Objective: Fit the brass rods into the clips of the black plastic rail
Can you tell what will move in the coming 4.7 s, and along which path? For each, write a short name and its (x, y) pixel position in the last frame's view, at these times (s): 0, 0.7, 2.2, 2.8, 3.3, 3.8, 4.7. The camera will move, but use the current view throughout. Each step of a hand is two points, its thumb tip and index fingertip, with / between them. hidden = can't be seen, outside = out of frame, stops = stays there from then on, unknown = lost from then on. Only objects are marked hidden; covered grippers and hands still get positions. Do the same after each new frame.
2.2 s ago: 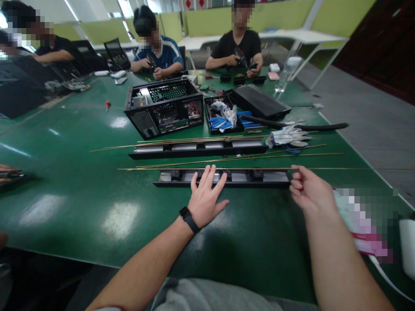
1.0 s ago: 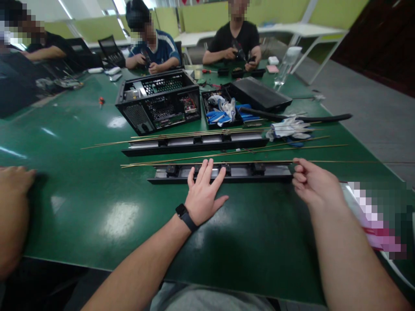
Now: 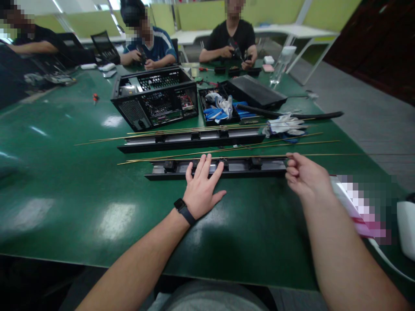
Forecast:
thin brass rod: (285, 155) (285, 156) (275, 156) (266, 156) (254, 158) (239, 158) (215, 159)
right hand: (287, 152)/(289, 153) (283, 152)/(285, 154) (280, 156)/(279, 155) (269, 151)/(272, 156) (275, 150)/(277, 156) unknown

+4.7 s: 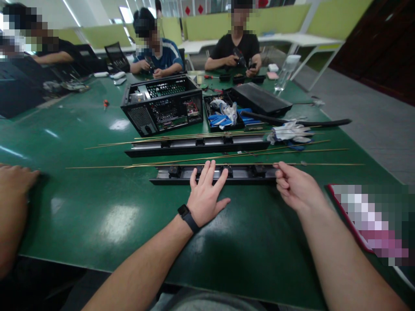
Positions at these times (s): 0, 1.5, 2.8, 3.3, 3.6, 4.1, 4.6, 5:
thin brass rod: (219, 165) (188, 165) (171, 166) stops
left hand: (224, 197)/(228, 171) (224, 197)/(228, 171) (223, 197)/(227, 171) (228, 197)/(227, 170) (227, 185)/(215, 163) (206, 170)/(197, 157) (188, 168)/(187, 152) (179, 174)/(183, 149)

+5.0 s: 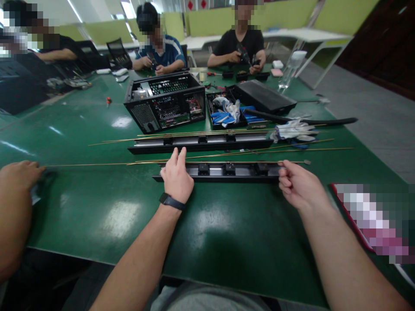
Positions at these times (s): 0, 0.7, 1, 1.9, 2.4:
left hand: (181, 172)/(185, 147) (181, 171)/(183, 147) (181, 171)/(183, 147) (227, 190)/(227, 169) (228, 192)/(228, 170)

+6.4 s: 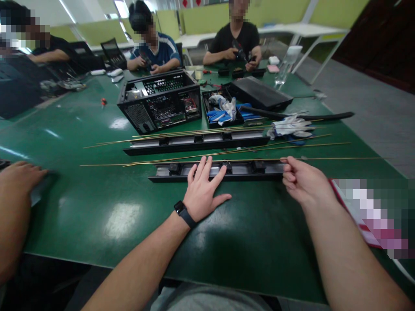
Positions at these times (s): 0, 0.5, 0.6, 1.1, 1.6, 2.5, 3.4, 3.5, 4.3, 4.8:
thin brass rod: hidden (251, 160) (251, 160) (258, 159) (266, 158) (274, 158) (284, 159) (284, 159) (283, 159) hidden

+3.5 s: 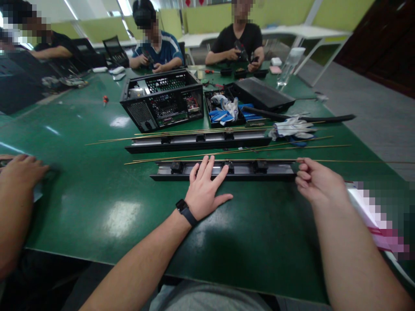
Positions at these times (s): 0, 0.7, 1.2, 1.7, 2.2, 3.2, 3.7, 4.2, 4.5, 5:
thin brass rod: (285, 160) (285, 160) hidden hidden hidden (258, 160) (253, 161) (245, 161) (243, 161) (241, 162)

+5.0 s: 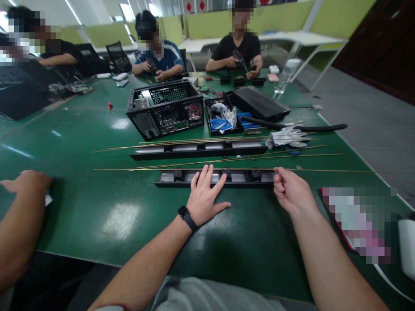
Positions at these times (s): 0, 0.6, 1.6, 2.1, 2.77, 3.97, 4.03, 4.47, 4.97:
thin brass rod: (239, 169) (232, 169) (221, 169) (217, 169) (213, 168) (213, 167) (211, 168) stops
right hand: (273, 163)/(278, 170) (272, 162)/(276, 170) (273, 163)/(275, 170) (272, 165)/(274, 169) (273, 164)/(274, 168) (277, 163)/(279, 168) (275, 164)/(276, 169) (268, 163)/(271, 169) (295, 160)/(297, 167)

